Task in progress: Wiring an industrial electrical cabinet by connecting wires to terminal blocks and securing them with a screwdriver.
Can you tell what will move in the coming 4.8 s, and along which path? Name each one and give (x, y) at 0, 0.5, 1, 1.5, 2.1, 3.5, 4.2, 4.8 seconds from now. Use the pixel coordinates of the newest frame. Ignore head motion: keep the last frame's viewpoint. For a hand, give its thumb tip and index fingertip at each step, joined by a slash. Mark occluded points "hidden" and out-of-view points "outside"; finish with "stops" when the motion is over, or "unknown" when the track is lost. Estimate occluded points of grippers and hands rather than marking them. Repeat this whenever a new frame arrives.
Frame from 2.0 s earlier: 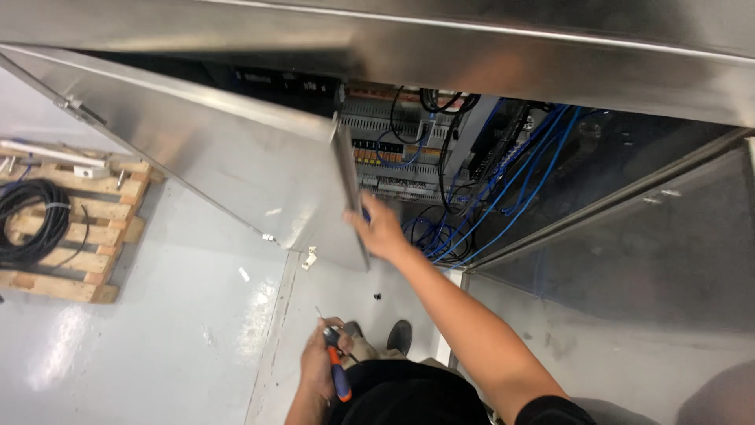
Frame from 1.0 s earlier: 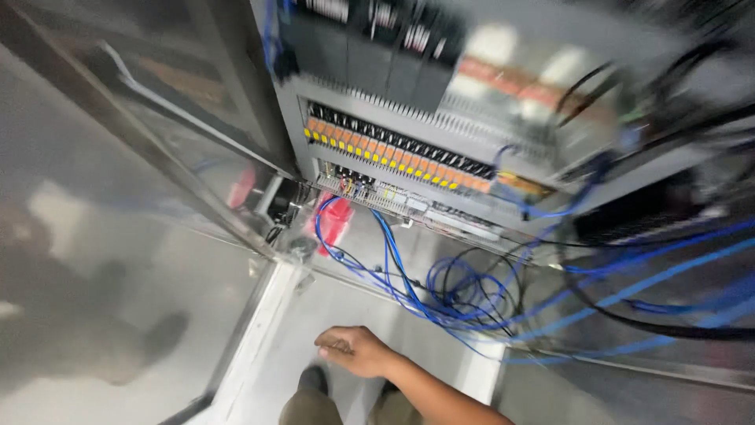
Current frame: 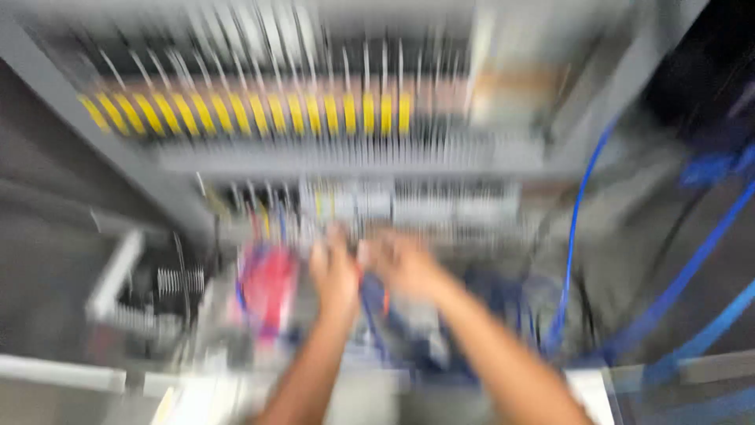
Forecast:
orange and blue screwdriver: hidden (376, 370) (408, 394) (408, 402) (361, 319) (349, 293) (346, 287) (352, 288)
small black screwdriver: hidden (400, 231) (447, 198) (465, 188) (395, 300) (358, 284) (355, 281) (363, 286)
left hand: (325, 266)/(341, 269) (413, 327)/(416, 320) outside/(412, 401) outside/(422, 409) (367, 272)/(379, 277) (360, 244)/(360, 241) (358, 242)/(361, 241) (364, 247)/(368, 242)
right hand: (365, 288)/(377, 291) (387, 242)/(396, 194) (442, 198)/(445, 197) (461, 185)/(462, 185) (398, 302)/(401, 300) (353, 279)/(350, 284) (353, 269)/(352, 283) (356, 276)/(362, 292)

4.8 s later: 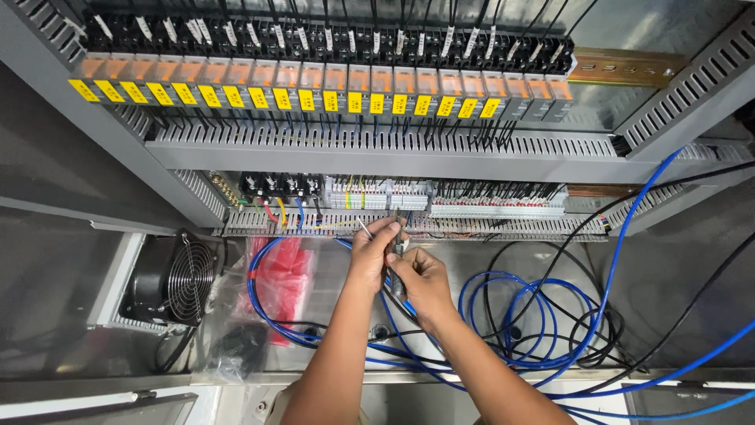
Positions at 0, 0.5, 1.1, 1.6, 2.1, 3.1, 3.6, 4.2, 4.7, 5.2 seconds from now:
orange and blue screwdriver: (385, 267) (386, 258) (376, 245) (377, 251) (382, 254) (380, 245) (383, 246) (384, 221) (386, 199) (386, 197)
small black screwdriver: (399, 267) (396, 263) (396, 263) (397, 271) (401, 260) (401, 265) (405, 265) (403, 252) (397, 257) (402, 246)
left hand: (400, 223)/(403, 216) (399, 220)/(400, 212) (398, 219)/(396, 215) (405, 227)/(403, 220) (402, 224)/(403, 218) (403, 222)/(402, 222) (407, 226)/(408, 222) (382, 197)/(381, 186) (389, 201)/(391, 212) (400, 189)/(390, 208)
right hand: (391, 256)/(397, 273) (396, 250)/(396, 266) (393, 244)/(387, 256) (390, 251)/(392, 271) (396, 247)/(404, 269) (399, 238)/(386, 259) (408, 247)/(396, 268) (407, 239)/(395, 256) (403, 244)/(389, 252) (401, 238)/(409, 260)

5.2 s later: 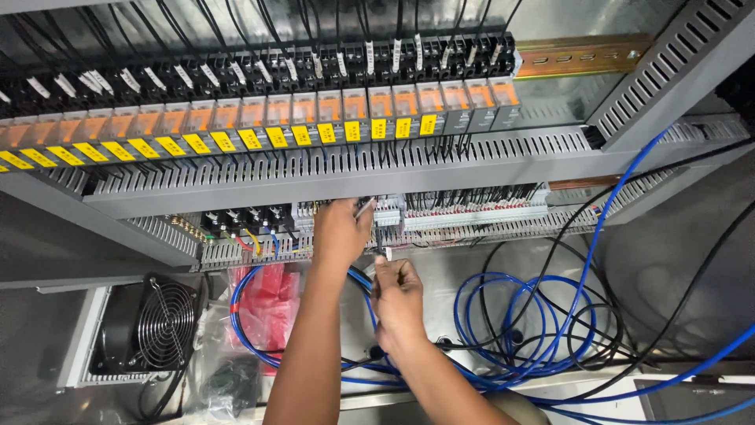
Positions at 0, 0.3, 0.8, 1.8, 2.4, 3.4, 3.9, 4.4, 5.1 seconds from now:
right hand: (379, 258)/(389, 280) (392, 253)/(368, 263) (376, 254)/(378, 266) (381, 257)/(370, 268) (386, 261)/(373, 270) (389, 258)/(374, 271) (388, 259)/(373, 270) (380, 262)/(385, 274) (384, 259)/(382, 277)

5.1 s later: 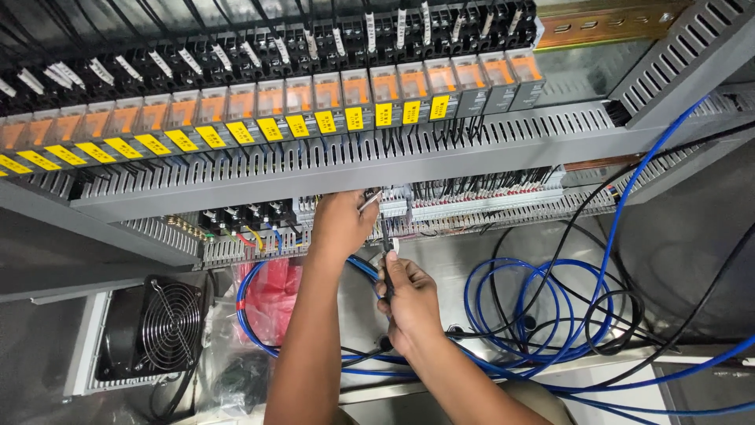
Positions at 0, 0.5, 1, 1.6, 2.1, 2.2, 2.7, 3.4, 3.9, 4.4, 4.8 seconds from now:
orange and blue screwdriver: (360, 208) (362, 206) (361, 209) (358, 216) (352, 221) (354, 218) (361, 209) (305, 307) (326, 280) (307, 271) (303, 271)
small black screwdriver: (389, 272) (389, 268) (390, 264) (386, 266) (389, 258) (392, 260) (396, 290) (306, 288) (278, 318) (292, 308) (291, 305)
left hand: (374, 205)/(362, 216) (372, 205)/(371, 200) (372, 205)/(368, 208) (383, 208)/(374, 203) (378, 200)/(374, 200) (381, 201)/(374, 196) (374, 192)/(369, 187) (269, 277)/(289, 278) (248, 276)/(273, 280) (302, 261)/(305, 256) (287, 258)/(298, 263)
right hand: (390, 251)/(388, 270) (391, 245)/(385, 266) (389, 259)/(393, 263) (389, 253)/(381, 261) (391, 257)/(385, 252) (394, 251)/(391, 245) (395, 273)/(380, 271) (312, 326)/(327, 290) (330, 273)/(325, 277) (307, 272)/(297, 273) (307, 271)/(298, 273)

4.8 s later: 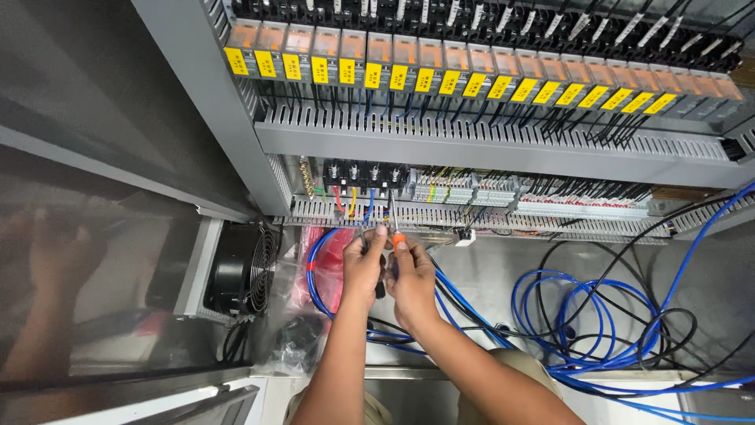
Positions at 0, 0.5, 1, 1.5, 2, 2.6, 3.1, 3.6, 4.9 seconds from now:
orange and blue screwdriver: (398, 243) (384, 242) (388, 243) (396, 242) (397, 247) (383, 248) (380, 245) (377, 246) (388, 242)
small black screwdriver: (377, 274) (354, 262) (356, 276) (358, 292) (371, 290) (361, 262) hidden hidden (362, 249)
left hand: (383, 228)/(388, 236) (368, 228)/(373, 239) (377, 230)/(381, 241) (352, 237)/(359, 247) (382, 232)/(378, 246) (380, 234)/(382, 244) (377, 230)/(379, 240) (373, 232)/(376, 241) (382, 229)/(389, 237)
right hand: (403, 244)/(391, 244) (393, 235)/(380, 241) (400, 227)/(395, 221) (402, 226)/(400, 232) (395, 257)/(407, 228) (378, 264)/(387, 252) (379, 259)/(386, 251) (374, 264)/(384, 251) (392, 254)/(397, 253)

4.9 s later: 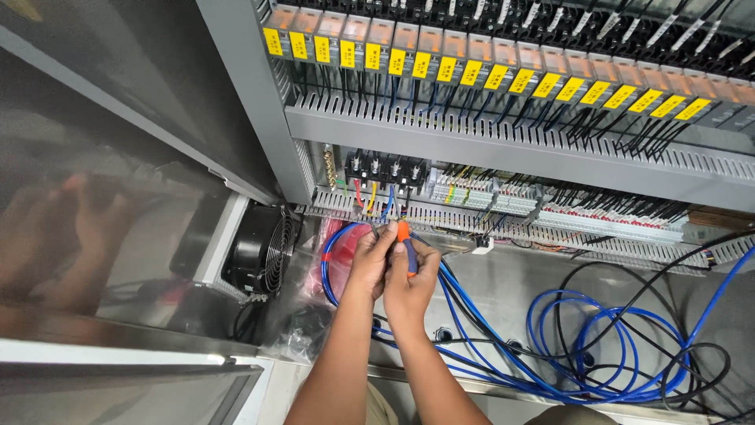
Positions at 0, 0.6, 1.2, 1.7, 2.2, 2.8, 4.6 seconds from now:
orange and blue screwdriver: (403, 235) (393, 230) (381, 244) (380, 233) (382, 236) (379, 231) hidden
left hand: (399, 221)/(405, 230) (392, 219)/(400, 227) (376, 223)/(380, 232) (378, 220)/(380, 224) (377, 224)/(377, 232) (364, 219)/(368, 224) unknown
right hand: (406, 246)/(412, 247) (392, 235)/(379, 243) (374, 248)/(377, 246) (372, 241)/(376, 236) (372, 244)/(384, 235) (377, 236)/(371, 238) unknown

